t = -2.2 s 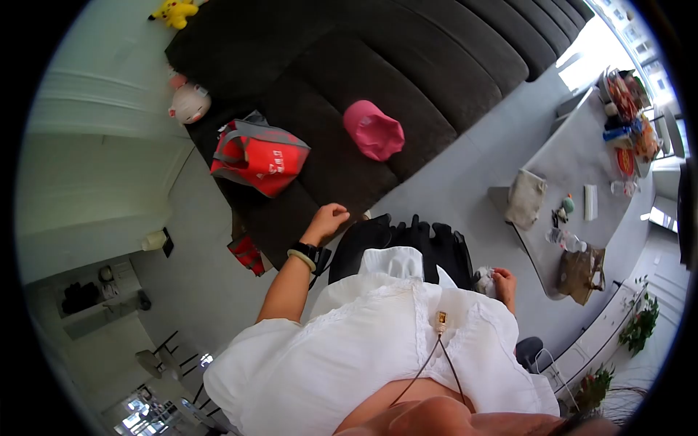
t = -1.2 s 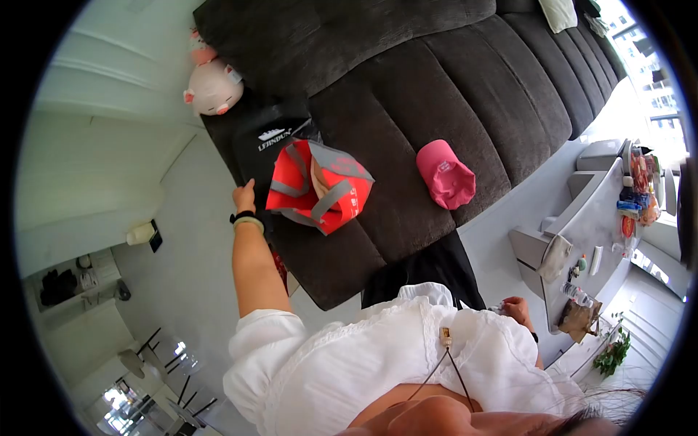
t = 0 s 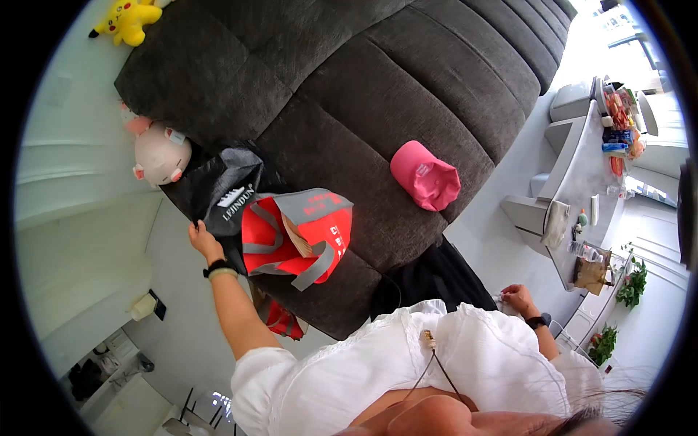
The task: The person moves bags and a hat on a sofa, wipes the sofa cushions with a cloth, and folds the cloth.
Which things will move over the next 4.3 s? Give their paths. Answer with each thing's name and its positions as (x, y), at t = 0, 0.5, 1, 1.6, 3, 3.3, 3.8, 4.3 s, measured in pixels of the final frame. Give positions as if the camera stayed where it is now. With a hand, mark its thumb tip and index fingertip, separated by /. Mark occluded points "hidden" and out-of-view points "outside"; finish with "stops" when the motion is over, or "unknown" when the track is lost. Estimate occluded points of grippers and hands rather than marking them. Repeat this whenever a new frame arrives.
black tote bag with white logo: (221, 194) (186, 218) (458, 289) (496, 242) (457, 219) (474, 227) (378, 238) (275, 403)
pink baseball cap: (425, 177) (425, 177) (425, 177) (425, 177) (425, 177) (425, 177) (421, 177) (359, 136)
white wiping cloth: (503, 302) (507, 285) (588, 238) (569, 308) (494, 258) (486, 225) (447, 199) (397, 165)
left hand: (199, 220)/(197, 220) (159, 286)/(154, 277) (265, 293)/(276, 285) (409, 172)/(411, 155) (419, 270)/(417, 242) (428, 319)/(419, 281) (381, 405)/(378, 384) outside
right hand: (504, 297)/(502, 294) (503, 267)/(502, 265) (590, 244)/(588, 197) (566, 289)/(557, 277) (496, 239)/(489, 230) (472, 217)/(474, 206) (442, 180)/(448, 179) (367, 146)/(373, 144)

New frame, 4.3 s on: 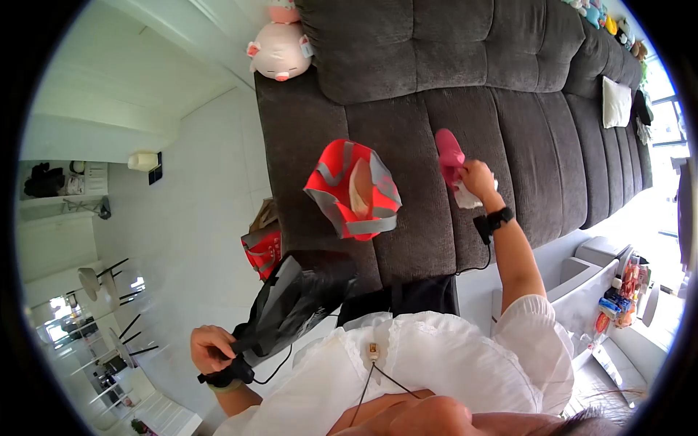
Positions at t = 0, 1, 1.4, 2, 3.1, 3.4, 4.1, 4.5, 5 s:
black tote bag with white logo: (297, 300) (218, 313) (233, 347) (181, 355) (112, 201) (124, 167) (170, 64) (214, 29) (241, 53)
pink baseball cap: (449, 158) (390, 118) stops
white wiping cloth: (470, 195) (438, 315) (416, 339) (307, 346) (198, 254) (195, 267) (257, 175) (287, 123) (310, 105)
left hand: (219, 365)/(226, 355) (180, 368)/(190, 354) (189, 387)/(190, 384) (149, 375)/(150, 373) (91, 207)/(93, 205) (101, 161)/(103, 160) (103, 60)/(116, 56) outside (203, 6)/(207, 13)
right hand: (460, 168)/(463, 169) (448, 291)/(448, 295) (421, 331)/(421, 326) (305, 337)/(310, 335) (198, 254)/(206, 248) (200, 271)/(207, 266) (257, 171)/(273, 176) (279, 121)/(296, 126) (304, 120)/(313, 115)

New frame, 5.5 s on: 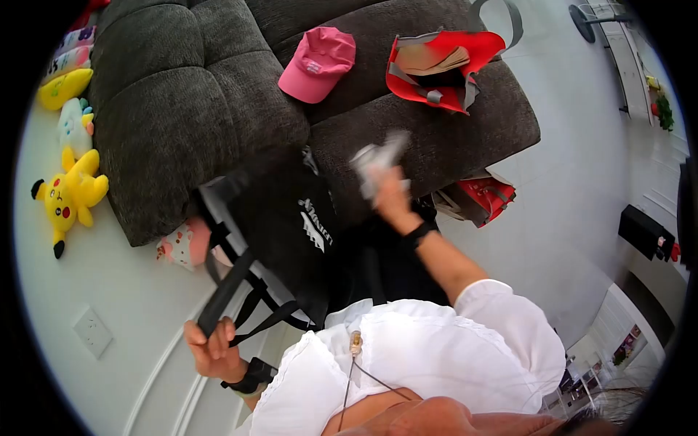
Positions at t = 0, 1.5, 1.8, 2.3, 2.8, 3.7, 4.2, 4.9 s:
black tote bag with white logo: (278, 229) (278, 185) (270, 155) (274, 185) (247, 214) (234, 205) stops
red tote bag with grey handles: (440, 70) (437, 70) (430, 67) (370, 138) (330, 196) (342, 187) stops
white wiping cloth: (377, 160) (462, 134) (462, 149) (384, 231) (359, 284) (456, 137) (398, 100) (544, 199)
left hand: (189, 351)/(198, 340) (193, 272)/(166, 271) (283, 177)/(244, 147) (258, 222)/(233, 214) (262, 251)/(237, 240) (222, 264)/(210, 257) (226, 271)/(210, 266) (279, 308)/(266, 305)
right hand: (385, 189)/(379, 171) (461, 94)/(468, 103) (468, 113)/(473, 120) (379, 209)/(392, 210) (334, 278)/(337, 265) (479, 145)/(474, 137) (421, 121)/(414, 113) (544, 209)/(545, 204)

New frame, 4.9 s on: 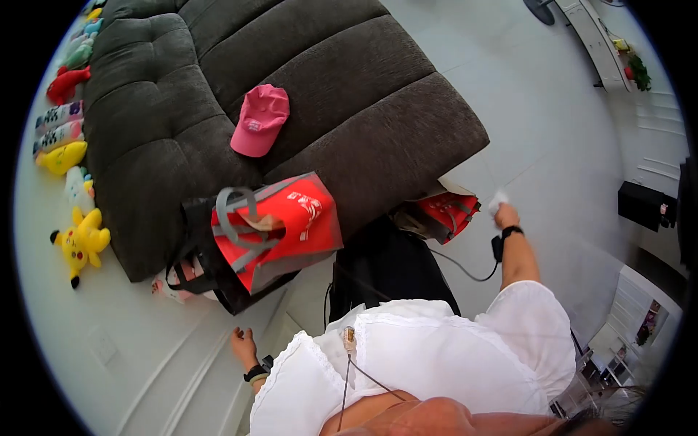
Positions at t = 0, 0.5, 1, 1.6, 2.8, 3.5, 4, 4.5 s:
white wiping cloth: (498, 203) (481, 294) (519, 296) (557, 220) (448, 74) (403, 69) (309, 73) (411, 42)
left hand: (249, 330)/(239, 329) (358, 335)/(352, 324) (519, 293)/(523, 284) (556, 212)/(556, 208) (441, 75)/(431, 73) (438, 59)/(432, 58) (336, 97)/(325, 95) (418, 34)/(411, 34)
right hand: (499, 213)/(500, 208) (490, 295)/(494, 278) (542, 332)/(545, 317) unknown

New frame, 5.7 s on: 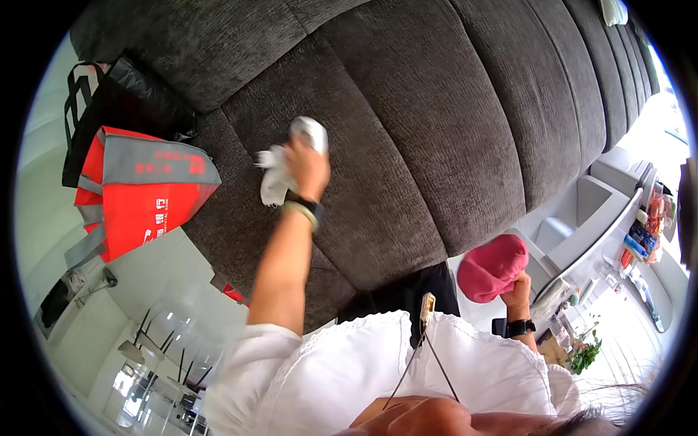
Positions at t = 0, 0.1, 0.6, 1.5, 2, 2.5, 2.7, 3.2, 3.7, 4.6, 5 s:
pink baseball cap: (492, 268) (503, 269) (476, 232) (483, 263) (496, 274) (466, 226) (379, 214) (304, 219) stops
white wiping cloth: (286, 163) (340, 205) (270, 111) (330, 64) (435, 272) (375, 242) (400, 298) (400, 321) (464, 289) (523, 331) (641, 292)
left hand: (320, 150)/(305, 139) (374, 210)/(369, 205) (247, 111)/(241, 115) (324, 76)/(318, 71) (428, 269)/(429, 260) (370, 266)/(366, 255) (393, 301)/(396, 294) (393, 331)/(402, 317) (428, 282)/(437, 269) (540, 312)/(541, 310) (665, 295)/(662, 283)
right hand: (506, 275)/(504, 261) (513, 276)/(511, 265) (502, 266)/(502, 253) (504, 280)/(502, 265) (507, 302)/(513, 283) (475, 276)/(472, 261) (401, 289)/(389, 269) (410, 332)/(420, 299) (492, 313)/(490, 303) (521, 328)/(520, 323) (536, 322)/(536, 316)

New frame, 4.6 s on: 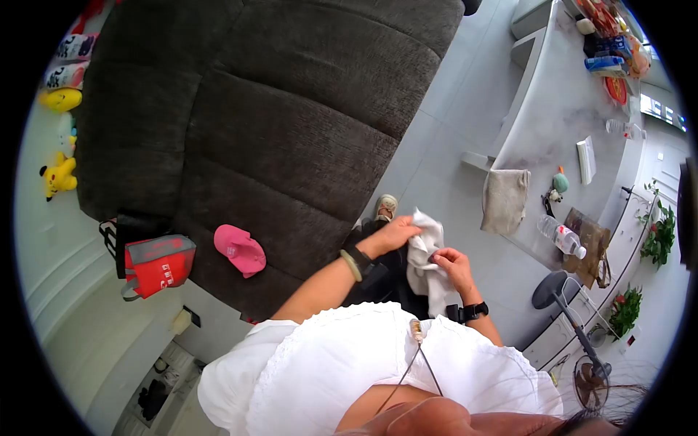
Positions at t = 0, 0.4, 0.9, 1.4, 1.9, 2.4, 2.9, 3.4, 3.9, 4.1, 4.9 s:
white wiping cloth: (428, 259) (305, 112) (167, 87) (168, 151) (205, 143) (222, 117) (197, 105) (263, 94) (275, 91) (345, 124) (323, 132)
left hand: (419, 228)/(429, 225) (217, 93)/(245, 78) (90, 109)/(100, 96) (154, 137)/(148, 134) (219, 150)/(212, 146) (207, 121)/(208, 113) (217, 98)/(212, 102) (247, 95)/(251, 87) (297, 108)/(293, 100) (363, 150)/(366, 146) (328, 153)/(328, 150)
right hand: (436, 258)/(434, 252) (460, 241)/(461, 234) (459, 186)/(457, 181) (407, 184)/(407, 180) (383, 185)/(384, 181) (391, 177)/(393, 173) (388, 187)/(389, 186) (389, 186)/(390, 186) (362, 170)/(368, 161) (365, 168)/(373, 158) (389, 204)/(399, 196)

